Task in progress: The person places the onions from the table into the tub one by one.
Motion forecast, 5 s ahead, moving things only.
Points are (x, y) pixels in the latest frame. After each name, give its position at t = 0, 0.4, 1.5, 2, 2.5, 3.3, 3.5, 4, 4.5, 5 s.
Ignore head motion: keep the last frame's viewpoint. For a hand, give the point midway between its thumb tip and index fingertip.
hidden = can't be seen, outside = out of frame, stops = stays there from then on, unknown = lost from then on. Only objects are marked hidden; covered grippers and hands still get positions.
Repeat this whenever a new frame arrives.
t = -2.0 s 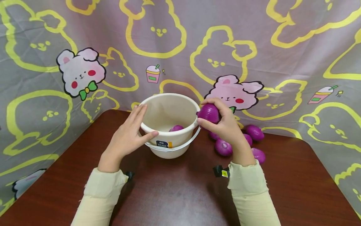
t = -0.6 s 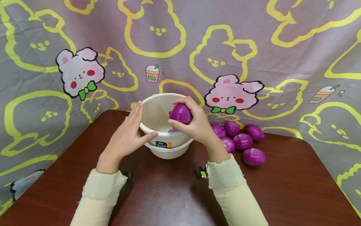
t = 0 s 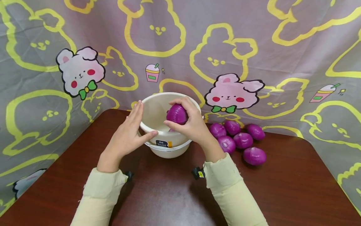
right hand: (167, 113) (167, 113) (171, 117) (176, 123) (180, 133) (191, 139) (194, 140) (203, 141) (210, 140) (220, 139)

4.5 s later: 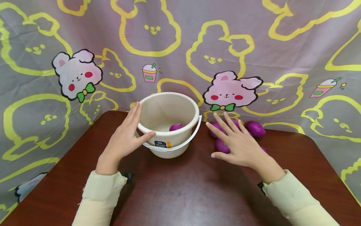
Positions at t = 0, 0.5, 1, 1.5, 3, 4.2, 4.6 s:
right hand: (209, 140) (219, 138) (228, 137) unknown

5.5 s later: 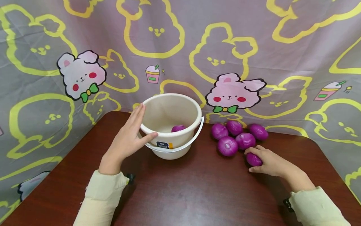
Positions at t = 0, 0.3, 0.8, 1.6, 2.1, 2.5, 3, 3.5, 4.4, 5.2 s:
purple onion: (255, 159) (255, 158) (256, 156) (256, 154) (257, 151) (257, 148) (252, 144) (243, 141) (233, 135) (228, 131)
right hand: (246, 164) (247, 162) (247, 160) (246, 155) (248, 151) (248, 147) (243, 142) (234, 139) (225, 132) (220, 128)

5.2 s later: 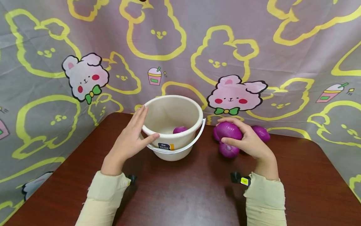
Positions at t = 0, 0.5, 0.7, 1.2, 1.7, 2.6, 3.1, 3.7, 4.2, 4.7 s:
purple onion: (229, 132) (224, 132) (224, 132) (219, 134) (214, 136) (199, 130) (190, 122) (181, 117) (178, 120) (163, 131)
right hand: (221, 129) (215, 131) (214, 131) (209, 134) (203, 136) (188, 131) (179, 124) (170, 119) stops

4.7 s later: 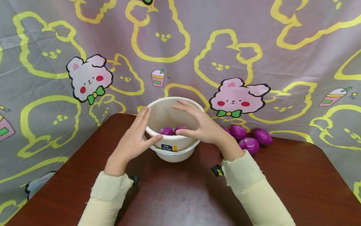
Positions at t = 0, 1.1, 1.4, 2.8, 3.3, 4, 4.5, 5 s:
right hand: (174, 120) (183, 128) (187, 132) (209, 140) (215, 142) (219, 143) (219, 146) (220, 149)

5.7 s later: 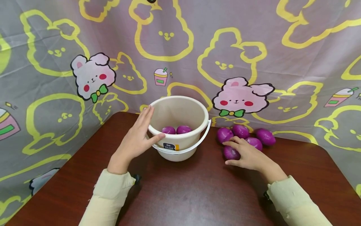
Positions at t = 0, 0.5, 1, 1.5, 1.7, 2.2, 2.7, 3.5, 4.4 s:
purple onion: (231, 153) (230, 156) (230, 156) (230, 156) (230, 155) (230, 155) (230, 154) (232, 152) (237, 147)
right hand: (224, 154) (223, 160) (224, 159) (224, 158) (224, 158) (224, 157) (224, 156) (225, 153) (229, 146)

